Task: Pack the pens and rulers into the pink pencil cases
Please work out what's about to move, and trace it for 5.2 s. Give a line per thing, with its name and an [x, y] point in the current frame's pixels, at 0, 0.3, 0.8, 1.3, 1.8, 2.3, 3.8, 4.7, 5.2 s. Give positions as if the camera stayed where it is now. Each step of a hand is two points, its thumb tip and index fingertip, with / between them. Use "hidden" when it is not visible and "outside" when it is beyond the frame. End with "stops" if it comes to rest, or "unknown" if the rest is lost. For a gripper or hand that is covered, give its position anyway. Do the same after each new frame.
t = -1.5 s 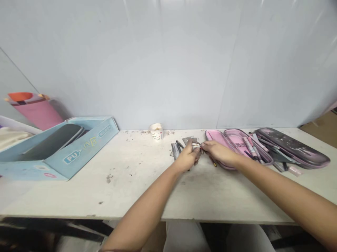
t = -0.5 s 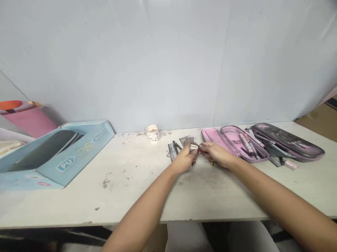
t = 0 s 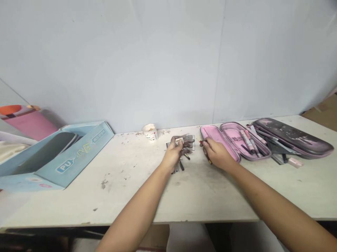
small white eraser: [179, 141] [185, 143] [186, 143] [192, 146] [144, 153] [116, 132] [227, 120] [234, 125] [234, 125]
short dark pencil with yellow end: [202, 142] [200, 140] [198, 137] [220, 142] [240, 146] stops
short dark pencil with yellow end: [207, 157] [207, 157] [207, 157] [207, 157] [207, 157] [207, 157] [207, 157] [200, 143] [211, 147]
left hand: [186, 139]/[183, 140] [190, 142]/[189, 142] [190, 142]/[190, 141] [199, 149]/[196, 146] [151, 154]/[149, 155] [122, 136]/[121, 134] [221, 128]/[223, 119] [197, 145]/[200, 141] [215, 146]/[214, 150]
right hand: [204, 143]/[202, 148] [201, 146]/[199, 142] [202, 146]/[196, 138] [237, 136]/[242, 136] [168, 137]/[169, 135] [145, 144]/[147, 143] [231, 121]/[228, 119] [203, 156]/[202, 152] [217, 151]/[214, 149]

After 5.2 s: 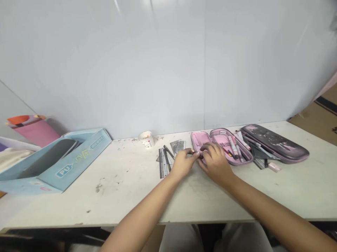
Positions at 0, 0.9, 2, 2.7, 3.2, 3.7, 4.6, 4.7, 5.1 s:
short dark pencil with yellow end: [198, 153] [228, 150] hidden hidden hidden hidden hidden hidden hidden
black pen: [169, 152] [169, 152] [192, 151] [193, 150] [193, 152] [197, 149] [206, 149] [212, 140] [222, 146]
left hand: [199, 153]/[199, 157] [201, 151]/[203, 148] [184, 155]/[182, 153] [192, 153]/[193, 149] [190, 155]/[191, 150] [187, 154]/[188, 148] [195, 152]/[198, 143] [197, 152]/[198, 140] [177, 154]/[179, 148]
right hand: [200, 158]/[200, 155] [226, 152]/[228, 151] [204, 146]/[207, 149] [207, 154]/[205, 153] [207, 155]/[206, 155] [211, 152]/[211, 150] [216, 151]/[214, 150] [225, 148]/[225, 147] [227, 150]/[229, 148]

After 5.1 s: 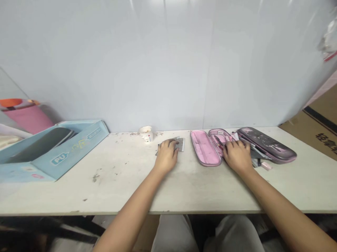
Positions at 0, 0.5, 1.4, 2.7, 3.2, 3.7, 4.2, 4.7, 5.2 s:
black pen: [167, 155] [167, 157] [229, 146] hidden hidden hidden hidden hidden hidden
long translucent set square: [173, 142] [173, 142] [173, 142] [170, 144] [174, 142] [171, 143] [170, 144] [177, 133] [200, 144]
left hand: [177, 149]/[179, 143] [163, 157]/[164, 156] [228, 155]/[232, 149] [170, 152]/[171, 143] [171, 151]/[170, 139] [168, 148]/[169, 140] [167, 144]/[166, 139] [181, 146]/[181, 138] [203, 151]/[204, 145]
right hand: [225, 147]/[226, 146] [167, 166]/[172, 163] [233, 151]/[237, 151] [174, 151]/[178, 149] [174, 150]/[175, 150] [176, 151]/[175, 153] [171, 152]/[171, 152] [184, 145]/[185, 143] [209, 149]/[210, 147]

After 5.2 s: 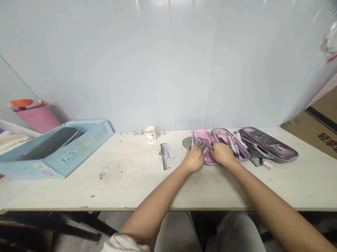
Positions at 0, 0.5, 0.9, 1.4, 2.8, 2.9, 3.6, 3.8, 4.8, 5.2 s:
translucent protractor: [187, 142] [186, 142] [180, 147] [202, 126] [213, 145] hidden hidden hidden hidden hidden
translucent straight ruler: [165, 156] [165, 156] [165, 156] [165, 156] [187, 134] [199, 134] [206, 143] [203, 142] [206, 149] [206, 149]
small translucent set square: [170, 153] [170, 153] [170, 153] [170, 153] [170, 153] [170, 153] [170, 153] [170, 153] [177, 141] [207, 148]
left hand: [206, 150]/[206, 144] [180, 137]/[182, 136] [175, 135]/[180, 138] [204, 133]/[208, 131] [192, 146]/[193, 138] [204, 147]/[208, 139] [207, 151]/[209, 144] [203, 149]/[206, 143] [172, 141]/[173, 137] [197, 154]/[202, 148]
right hand: [211, 148]/[212, 146] [185, 148]/[187, 145] [183, 150]/[182, 149] [204, 133]/[207, 130] [195, 148]/[193, 140] [206, 147]/[204, 138] [212, 150]/[209, 145] [206, 148]/[204, 143] [184, 147]/[183, 141] [217, 141]/[217, 140]

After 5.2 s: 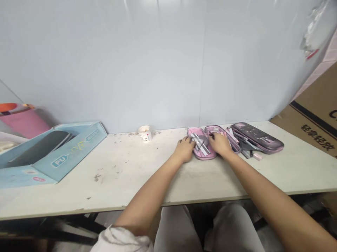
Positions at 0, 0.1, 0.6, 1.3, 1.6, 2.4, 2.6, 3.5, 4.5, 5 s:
pink and black pencil case: [212, 141] [210, 143] [200, 148] [191, 135] [184, 136] [194, 150] [194, 150] [210, 139] [210, 148] [139, 166]
left hand: [191, 150]/[197, 145] [191, 153]/[197, 148] [204, 164]/[202, 149] [190, 128]/[189, 125] [182, 126]/[181, 126] [210, 145]/[202, 144] [205, 141]/[202, 145] [207, 107]/[205, 115] [205, 143]/[198, 137] [140, 161]/[137, 155]
right hand: [210, 137]/[211, 137] [218, 136]/[218, 136] [215, 135]/[215, 140] [213, 138]/[210, 135] [196, 143]/[195, 143] [204, 137]/[207, 141] [200, 135]/[202, 137] [209, 136]/[212, 127] [212, 146]/[213, 147] [139, 165]/[145, 177]

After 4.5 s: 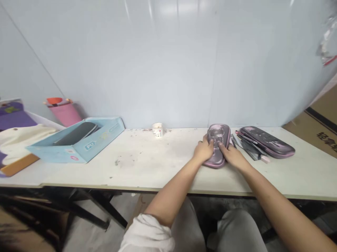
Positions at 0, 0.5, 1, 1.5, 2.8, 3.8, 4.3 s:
pink and black pencil case: [217, 146] [152, 156] [142, 149] stops
pink and black pencil case: [266, 141] [266, 141] [266, 141] [259, 135] [214, 132] [201, 134] [224, 144]
bunch of pens, rulers and pink eraser: [250, 149] [250, 149] [250, 149] [241, 140] [196, 136] [215, 169] [215, 169]
left hand: [212, 140]/[206, 135] [153, 151]/[150, 148] [185, 142]/[182, 135] [275, 159]/[257, 137] [214, 147]/[208, 135] [208, 141]/[212, 125] [219, 153]/[217, 135]
right hand: [219, 144]/[220, 145] [152, 155]/[157, 166] [195, 138]/[191, 137] [268, 136]/[268, 131] [214, 144]/[223, 130] [242, 139]/[238, 136] [246, 150]/[242, 150]

